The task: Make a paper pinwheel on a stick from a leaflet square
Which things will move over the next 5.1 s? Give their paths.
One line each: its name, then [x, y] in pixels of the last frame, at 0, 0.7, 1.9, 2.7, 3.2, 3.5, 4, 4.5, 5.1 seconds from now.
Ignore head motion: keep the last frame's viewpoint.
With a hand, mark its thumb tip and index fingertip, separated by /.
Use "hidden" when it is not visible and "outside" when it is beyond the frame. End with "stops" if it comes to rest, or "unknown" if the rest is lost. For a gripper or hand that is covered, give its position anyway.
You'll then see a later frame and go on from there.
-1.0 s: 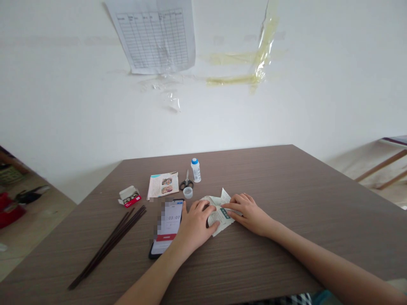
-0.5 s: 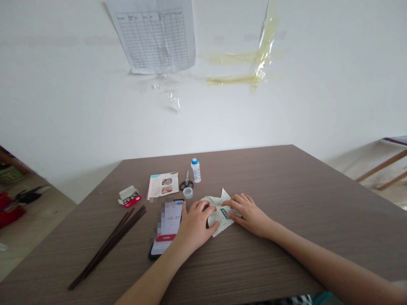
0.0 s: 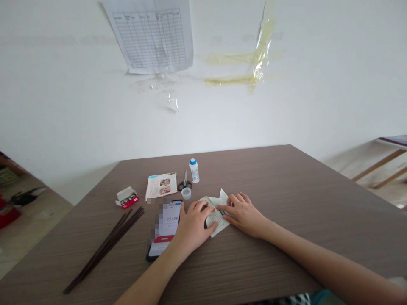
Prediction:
glue bottle with blue top: [194, 170] [194, 170] [194, 170] [194, 171] [197, 171] [210, 169] [226, 176] [225, 181] [229, 188]
left hand: [213, 222]/[215, 213] [212, 223]/[215, 213] [208, 226]/[214, 208] [205, 223]/[210, 210] [205, 222]/[210, 210] [206, 221]/[211, 209] stops
right hand: [221, 215]/[213, 209] [223, 215]/[216, 211] [225, 197]/[219, 195] [192, 177]/[191, 166] [192, 176]/[196, 170] [206, 173]/[207, 166] [224, 177]/[230, 168] [222, 183]/[226, 183] [228, 201]/[220, 180]

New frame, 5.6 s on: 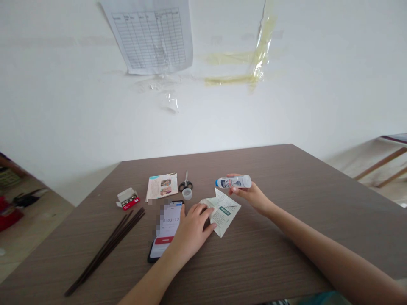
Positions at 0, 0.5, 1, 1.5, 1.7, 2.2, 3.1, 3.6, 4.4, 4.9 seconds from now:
glue bottle with blue top: [233, 182] [232, 189] [230, 191] [222, 194] [223, 193] [237, 176] [233, 176] [232, 177] [212, 171] [195, 169]
right hand: [227, 188]/[224, 178] [221, 192]/[228, 197] [220, 197]/[231, 203] [213, 204]/[223, 201] [214, 203]/[225, 202] [229, 179]/[229, 174] [238, 184]/[228, 174] [228, 183]/[242, 182] [208, 179]/[211, 169] [192, 176]/[193, 167]

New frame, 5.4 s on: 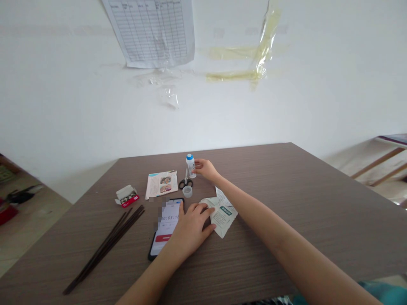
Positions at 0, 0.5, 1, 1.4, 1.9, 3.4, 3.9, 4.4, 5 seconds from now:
left hand: [208, 224]/[215, 211] [209, 224]/[216, 211] [212, 223]/[217, 211] [213, 223]/[217, 211] [213, 224]/[218, 210] [213, 224]/[218, 206] [215, 224]/[216, 203] [218, 225]/[221, 205] [222, 223]/[222, 208]
right hand: [188, 174]/[189, 163] [206, 181]/[205, 173] [230, 220]/[227, 217] [223, 233]/[222, 220] [231, 220]/[225, 219] [226, 207]/[224, 212] [228, 206]/[223, 205] [228, 206]/[222, 209] [228, 207]/[224, 211]

